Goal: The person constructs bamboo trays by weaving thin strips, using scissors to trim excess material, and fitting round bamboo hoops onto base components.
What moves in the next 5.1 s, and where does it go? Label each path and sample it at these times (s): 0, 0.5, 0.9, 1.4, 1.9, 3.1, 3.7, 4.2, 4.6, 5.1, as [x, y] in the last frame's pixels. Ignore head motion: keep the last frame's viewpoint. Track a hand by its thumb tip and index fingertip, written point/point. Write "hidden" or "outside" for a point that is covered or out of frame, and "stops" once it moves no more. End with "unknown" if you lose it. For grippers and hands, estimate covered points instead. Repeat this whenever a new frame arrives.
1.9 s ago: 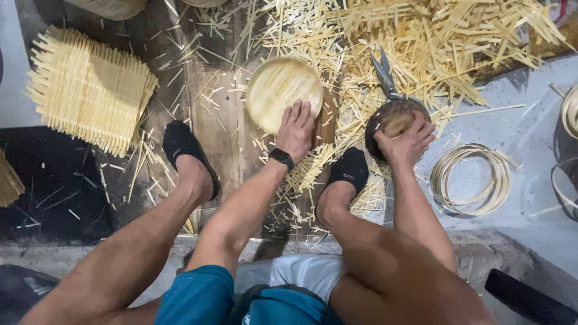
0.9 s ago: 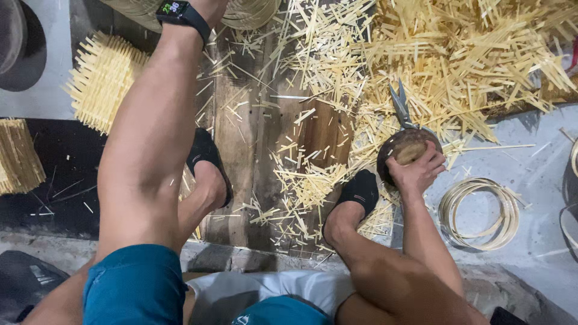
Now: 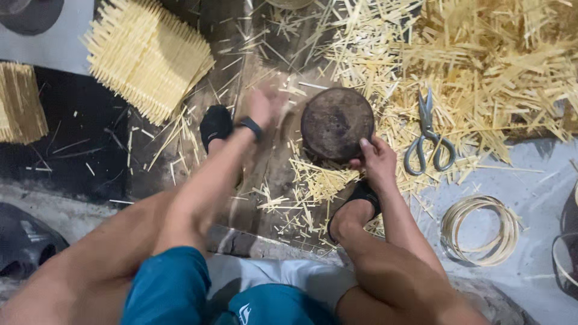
square woven bamboo mat: [147, 60] [149, 55] [148, 53] [324, 109] [343, 125] [353, 127] stops
thin bamboo hoop: hidden hidden hidden hidden hidden [489, 229] [398, 177] [382, 198] [390, 131] [384, 145]
left hand: [279, 96]/[274, 86] [174, 91]/[160, 79] [146, 81]/[147, 73] [281, 137]/[287, 130] [309, 124]/[301, 113] [271, 90]/[254, 70] [382, 130]/[382, 132] [391, 109]/[369, 153] [346, 95]/[357, 105] [349, 97]/[339, 116]
right hand: [363, 145]/[361, 140] [369, 155]/[363, 157] [368, 158]/[363, 158] [398, 138]/[376, 138] [370, 138]/[375, 134] [474, 225]/[480, 232] [418, 156]/[439, 143] [380, 154]/[385, 144] [454, 143]/[428, 144] [458, 146]/[424, 155]

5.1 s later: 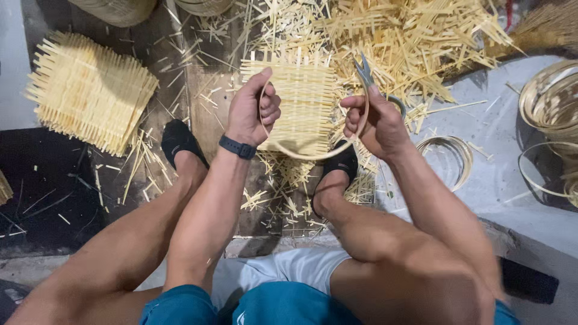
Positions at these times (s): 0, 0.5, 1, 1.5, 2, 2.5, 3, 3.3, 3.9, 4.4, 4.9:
square woven bamboo mat: [292, 104] [292, 104] [292, 104] [292, 104] [292, 104] [292, 104] [302, 86] [289, 96] [288, 100] [288, 103] [309, 91]
thin bamboo hoop: [313, 107] [295, 93] [284, 109] [286, 108] [287, 112] [289, 112] [298, 104] [291, 105] [288, 106] [288, 108] [309, 94]
left hand: [267, 72]/[264, 92] [233, 68]/[239, 88] [248, 101]/[245, 97] [253, 105]/[249, 101] [254, 107]/[250, 105] [258, 102]/[252, 94] [294, 71]/[294, 69] [293, 69]/[292, 68] [293, 65]/[282, 74] [291, 65]/[280, 75] [298, 98]/[301, 82]
right hand: [375, 87]/[351, 106] [359, 84]/[345, 95] [320, 106]/[323, 101] [321, 105]/[325, 102] [322, 109]/[325, 107] [313, 114]/[320, 102] [277, 145]/[276, 117] [300, 76]/[299, 65] [308, 66]/[309, 74] [315, 70]/[312, 83] [446, 107]/[455, 104]

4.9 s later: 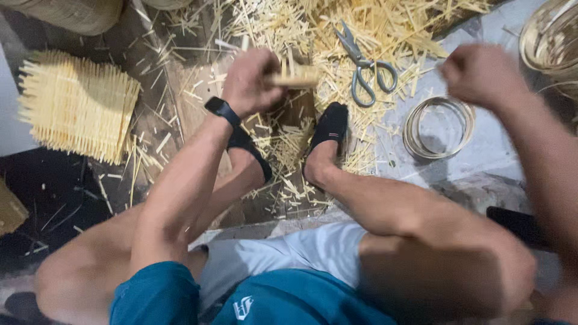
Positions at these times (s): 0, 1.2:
square woven bamboo mat: [287, 76] [290, 134]
thin bamboo hoop: [289, 79] [267, 109]
large metal scissors: [364, 65] [343, 85]
left hand: [279, 85]/[279, 68] [273, 140]/[279, 95]
right hand: [438, 72]/[448, 68] [328, 119]/[333, 114]

